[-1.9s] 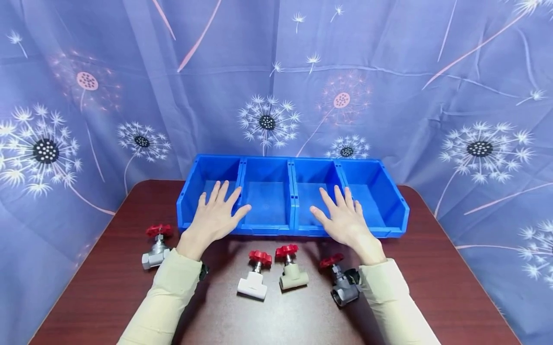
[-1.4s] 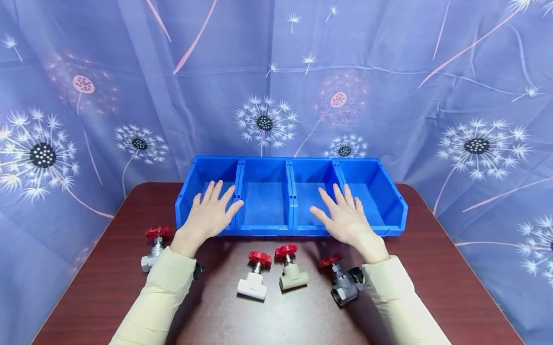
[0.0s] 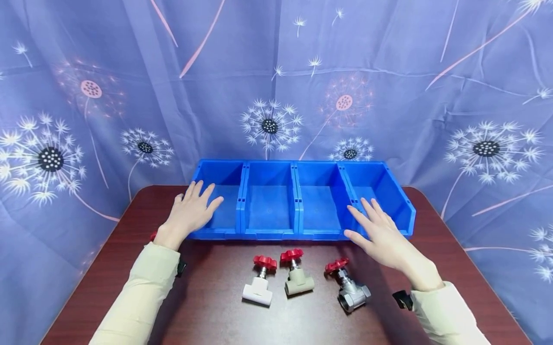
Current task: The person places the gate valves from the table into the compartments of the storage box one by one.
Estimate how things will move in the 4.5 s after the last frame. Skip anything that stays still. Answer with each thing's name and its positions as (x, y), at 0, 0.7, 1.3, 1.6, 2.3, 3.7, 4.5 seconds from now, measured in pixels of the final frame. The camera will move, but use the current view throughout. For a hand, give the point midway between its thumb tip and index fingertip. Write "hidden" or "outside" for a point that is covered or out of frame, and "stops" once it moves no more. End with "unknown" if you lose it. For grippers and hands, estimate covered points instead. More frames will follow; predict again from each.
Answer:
left hand: (219, 192) (206, 177) (203, 174) (199, 174) stops
right hand: (350, 220) (353, 236) (348, 245) (347, 249) (343, 262) (344, 288) (343, 287)

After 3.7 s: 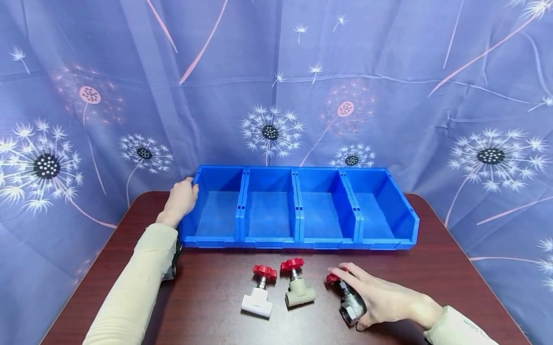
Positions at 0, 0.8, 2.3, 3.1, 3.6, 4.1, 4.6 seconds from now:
silver metal gate valve with red handwheel: (348, 300) (345, 301) (366, 251) (380, 216) (379, 207) (377, 206) (374, 205)
right hand: (346, 299) (345, 298) (361, 249) (378, 215) (375, 205) stops

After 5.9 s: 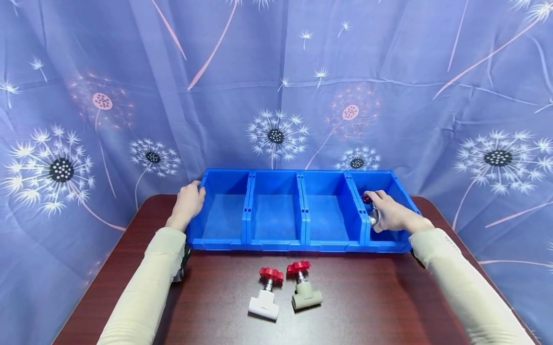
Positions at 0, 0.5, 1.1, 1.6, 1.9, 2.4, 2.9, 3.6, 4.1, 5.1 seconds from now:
right hand: (371, 210) (371, 210) (370, 211) (370, 211) (370, 212) (370, 212) (371, 210) (376, 203) (373, 209) (323, 258)

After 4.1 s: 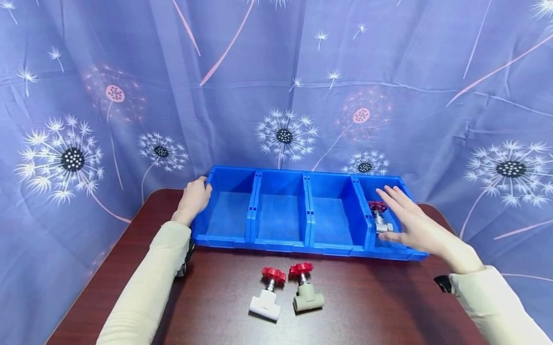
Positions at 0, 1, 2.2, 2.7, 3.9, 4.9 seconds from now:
beige plastic gate valve with red handwheel: (306, 287) (306, 287) (306, 287) (304, 291) (303, 293) (315, 273)
right hand: (380, 214) (328, 261) (303, 292) (302, 293) (302, 291) (313, 274)

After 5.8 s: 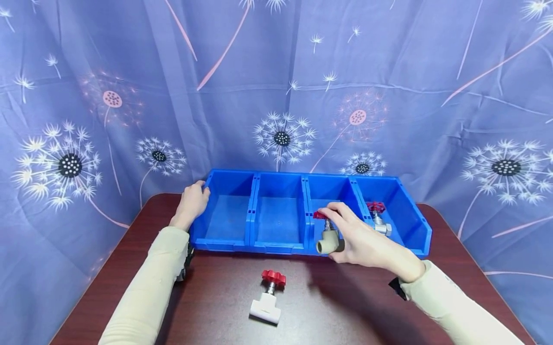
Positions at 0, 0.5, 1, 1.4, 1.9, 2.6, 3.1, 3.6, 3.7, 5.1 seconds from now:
beige plastic gate valve with red handwheel: (328, 235) (333, 216) (332, 213) (328, 213) stops
right hand: (326, 234) (331, 216) (330, 212) (328, 211) (324, 214) (324, 214) (324, 207) (320, 210) (319, 211) (349, 202)

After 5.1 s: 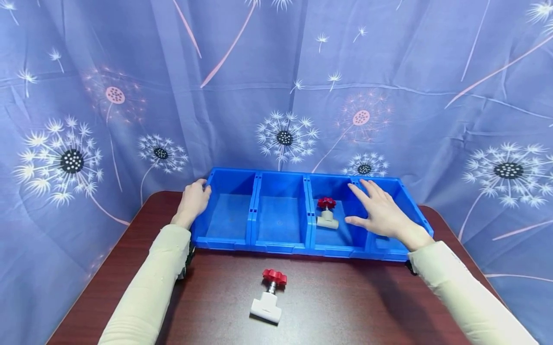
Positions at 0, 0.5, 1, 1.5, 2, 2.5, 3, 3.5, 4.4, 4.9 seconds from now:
left hand: (210, 183) (210, 183) (210, 183) (210, 183) (210, 183) (209, 183) (210, 183) (212, 180) (245, 204) (273, 241)
right hand: (351, 202) (373, 196) (392, 193) (406, 194) (410, 196) (412, 197) (414, 201) stops

